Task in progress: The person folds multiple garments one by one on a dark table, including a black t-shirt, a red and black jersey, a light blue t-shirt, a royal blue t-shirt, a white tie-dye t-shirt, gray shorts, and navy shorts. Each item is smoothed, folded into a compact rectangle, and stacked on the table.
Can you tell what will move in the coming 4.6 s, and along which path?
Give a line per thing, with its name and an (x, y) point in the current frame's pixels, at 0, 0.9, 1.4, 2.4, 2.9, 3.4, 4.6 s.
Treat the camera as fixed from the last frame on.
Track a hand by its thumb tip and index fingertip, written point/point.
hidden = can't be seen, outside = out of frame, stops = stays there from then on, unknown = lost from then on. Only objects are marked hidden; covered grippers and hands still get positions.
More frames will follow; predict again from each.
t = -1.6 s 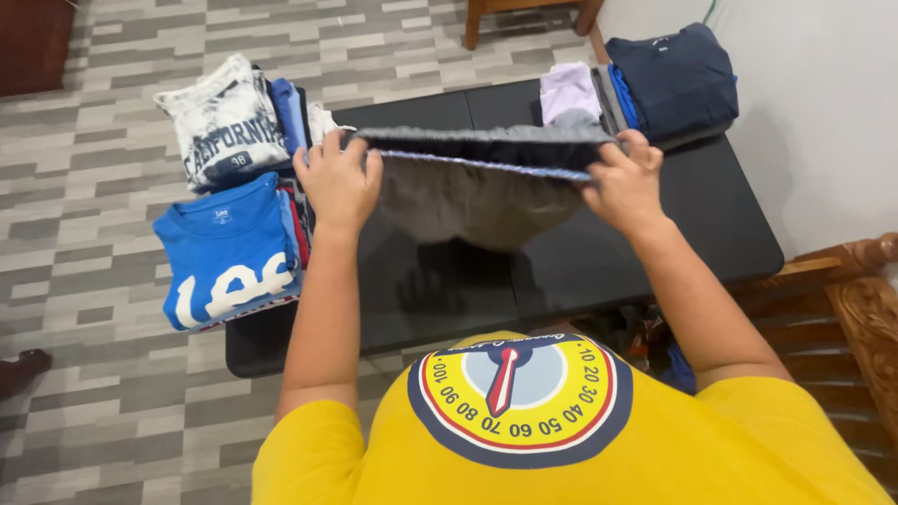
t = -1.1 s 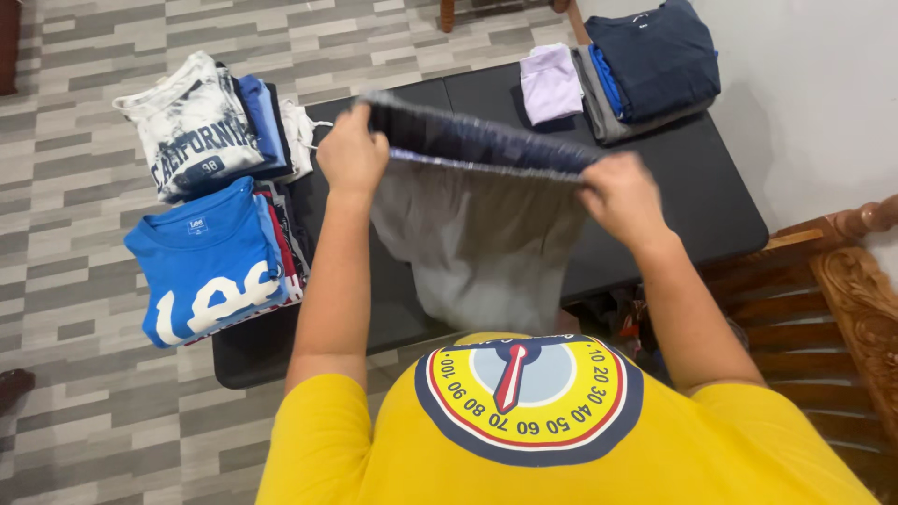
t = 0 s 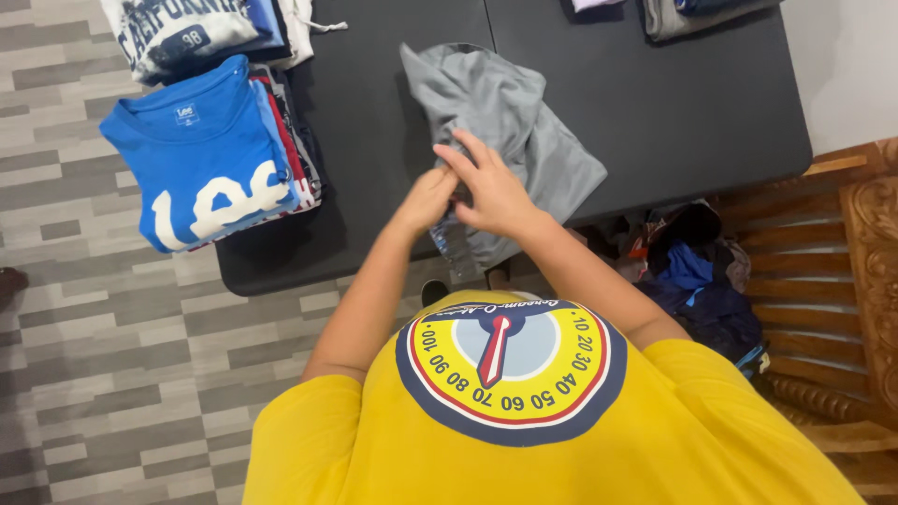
gray shorts: (498, 140) (734, 290) (592, 88) (476, 62) (482, 73) (477, 97) (537, 59)
left hand: (460, 170)/(467, 177) (638, 267)/(634, 252) (489, 132)/(475, 138) (425, 172)/(415, 171) (388, 73)/(357, 57) (374, 59)/(367, 38) (473, 126)/(463, 98)
right hand: (464, 202)/(446, 156) (870, 299)/(888, 300) outside (580, 153)/(597, 152) outside outside (607, 111)/(609, 93)

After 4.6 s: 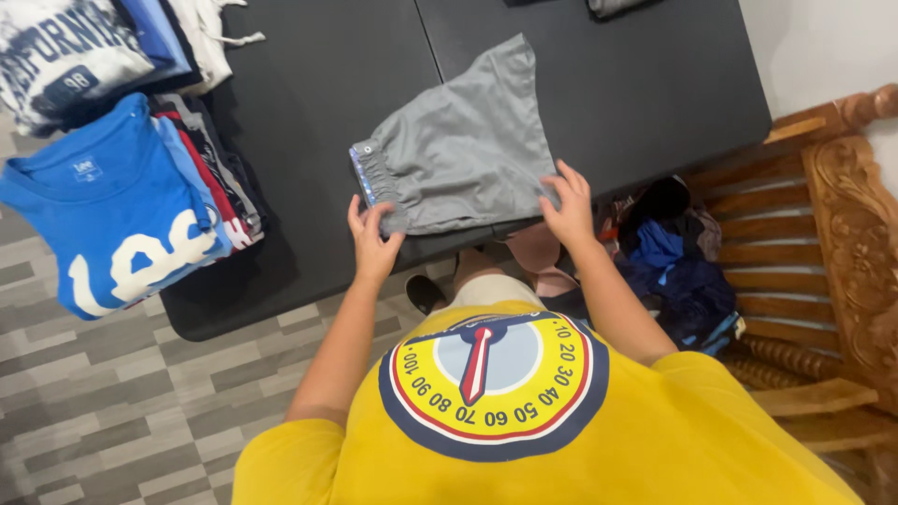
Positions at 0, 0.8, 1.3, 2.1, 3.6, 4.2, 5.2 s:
gray shorts: (463, 151) (430, 107) (380, 122) (401, 193) (392, 194) outside (170, 459)
left hand: (402, 229)/(387, 204) (342, 123)/(357, 85) (379, 224)/(386, 174) (353, 208)/(365, 205) (377, 219)/(366, 188) outside (426, 313)/(421, 267)
right hand: (542, 198)/(543, 180) (540, 120)/(545, 109) (470, 169)/(462, 157) (469, 161)/(469, 172) (436, 179)/(452, 131) (145, 260)/(134, 208) (474, 259)/(465, 257)

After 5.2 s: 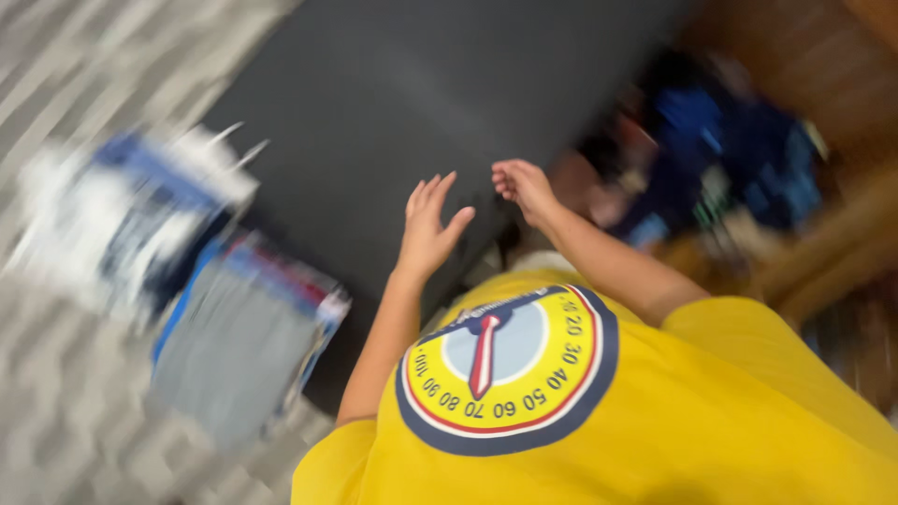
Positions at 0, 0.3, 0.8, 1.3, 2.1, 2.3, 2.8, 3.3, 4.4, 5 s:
navy track pants with light blue panels: (744, 154) (744, 154) (744, 154) (659, 166) (602, 187) (538, 220) (516, 266) (732, 93) outside outside
left hand: (471, 213)/(450, 175) (539, 258)/(537, 229) (546, 264)/(542, 240) (553, 177)/(550, 161) (540, 195)/(530, 155) (471, 218)/(438, 189) (511, 205)/(493, 209) (731, 9)/(750, 35) (359, 135)/(351, 145) (300, 98)/(297, 89)
right hand: (508, 168)/(499, 170) (604, 218)/(597, 215) (654, 230)/(690, 211) (564, 251)/(566, 245) (582, 202)/(577, 168) (543, 199)/(530, 180) (523, 194)/(505, 155) (568, 196)/(569, 180) outside outside

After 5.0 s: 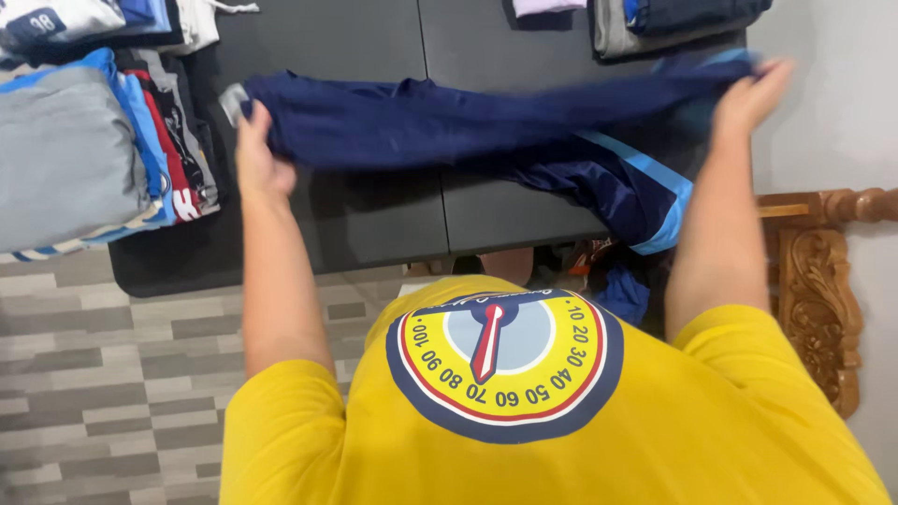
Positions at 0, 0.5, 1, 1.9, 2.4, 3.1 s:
navy track pants with light blue panels: (470, 129) (449, 180) (433, 173) (418, 148) (447, 119) (453, 113)
left hand: (255, 108)/(259, 92) (284, 190)/(275, 192) (275, 136)/(253, 134) (458, 118)/(454, 117) (380, 105)/(357, 76) (280, 188)/(255, 182)
right hand: (752, 84)/(765, 66) (687, 190)/(695, 179) (714, 96)/(725, 91) (492, 225)/(494, 205) (651, 119)/(665, 108) (774, 104)/(790, 98)

